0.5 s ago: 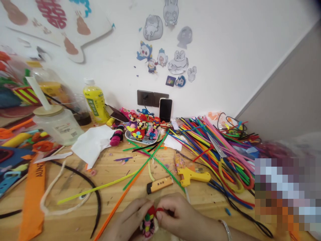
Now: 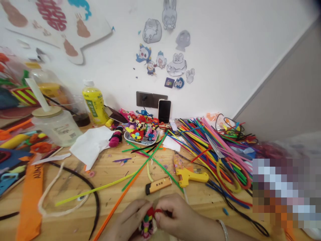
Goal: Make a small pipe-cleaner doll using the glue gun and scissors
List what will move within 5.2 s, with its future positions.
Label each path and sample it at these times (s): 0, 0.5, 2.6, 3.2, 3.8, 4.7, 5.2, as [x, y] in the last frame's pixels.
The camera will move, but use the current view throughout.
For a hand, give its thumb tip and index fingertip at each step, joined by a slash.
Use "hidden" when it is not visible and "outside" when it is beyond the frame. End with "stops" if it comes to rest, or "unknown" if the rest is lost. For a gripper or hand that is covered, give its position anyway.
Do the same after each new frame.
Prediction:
small multicolored pipe-cleaner doll: [147, 223] [144, 214] [147, 206] [147, 210] hidden [146, 233] [145, 225]
red pipe cleaner with coiled end: [200, 155] [200, 155] [200, 155] [201, 155] [172, 163] outside [183, 210]
right hand: [158, 218]/[165, 224] [163, 192]/[168, 206] [212, 191]/[206, 198] [208, 178]/[198, 171] [180, 190]/[174, 186] outside [172, 236]/[167, 226]

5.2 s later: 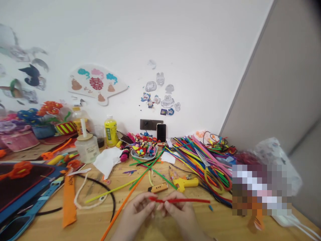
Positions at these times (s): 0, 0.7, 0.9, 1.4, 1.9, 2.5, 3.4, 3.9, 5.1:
small multicolored pipe-cleaner doll: [150, 200] [149, 193] [148, 198] [150, 200] [152, 200] stops
red pipe cleaner with coiled end: [176, 200] [171, 215] [187, 183] [180, 177] [179, 206] [159, 193] [169, 196] [169, 194] [172, 203]
right hand: [165, 203]/[163, 204] [163, 216]/[157, 214] [177, 187]/[174, 189] [175, 181]/[174, 185] [166, 206]/[162, 206] [163, 214]/[161, 205] [159, 204]/[160, 201] [161, 204]/[159, 203] [168, 211]/[162, 207]

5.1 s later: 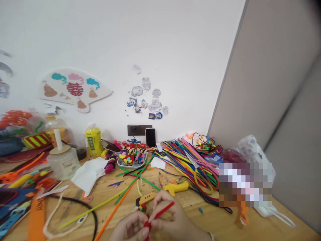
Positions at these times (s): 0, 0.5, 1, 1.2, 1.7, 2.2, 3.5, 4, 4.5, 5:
red pipe cleaner with coiled end: [159, 216] [161, 215] [141, 195] [144, 187] [147, 154] [153, 143] [170, 150] [172, 152] [170, 155] [168, 175]
scissors with yellow and red handles: [200, 174] [200, 174] [200, 174] [204, 175] [201, 158] [175, 177] [179, 180] [182, 181] [198, 163] [200, 173]
right hand: [154, 226]/[148, 222] [156, 223]/[149, 221] [204, 176]/[205, 170] [208, 179]/[207, 170] [205, 165]/[205, 153] [172, 189]/[173, 172] [177, 179]/[169, 175] [179, 179]/[172, 176] [190, 168]/[192, 166] [183, 172]/[180, 165]

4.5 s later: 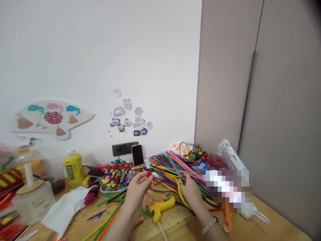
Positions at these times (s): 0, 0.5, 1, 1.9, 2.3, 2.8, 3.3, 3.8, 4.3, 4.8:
red pipe cleaner with coiled end: [149, 175] [146, 198] [150, 204] [149, 208] [147, 204] [128, 233] [110, 229] [113, 228] [113, 231] [119, 234]
scissors with yellow and red handles: [181, 177] [183, 189] stops
orange lighter with black tip: [130, 229] [130, 229] [130, 229] [130, 229] [130, 229] [130, 229] [130, 229] [130, 229] [127, 228] [134, 220]
left hand: [156, 173]/[151, 173] [151, 195]/[148, 197] [153, 197]/[149, 202] [157, 205]/[150, 217] [152, 210]/[150, 216] [131, 232]/outside [112, 234]/outside [110, 232]/outside [110, 233]/outside [118, 239]/outside
right hand: [175, 184]/[177, 182] [167, 190]/[164, 183] [155, 206]/[151, 207] [157, 212]/[154, 213] [155, 213]/[152, 218] [152, 210]/[153, 213] [175, 189]/[172, 193] [149, 214]/[142, 210] [133, 224]/[128, 226] [123, 229]/[128, 228]

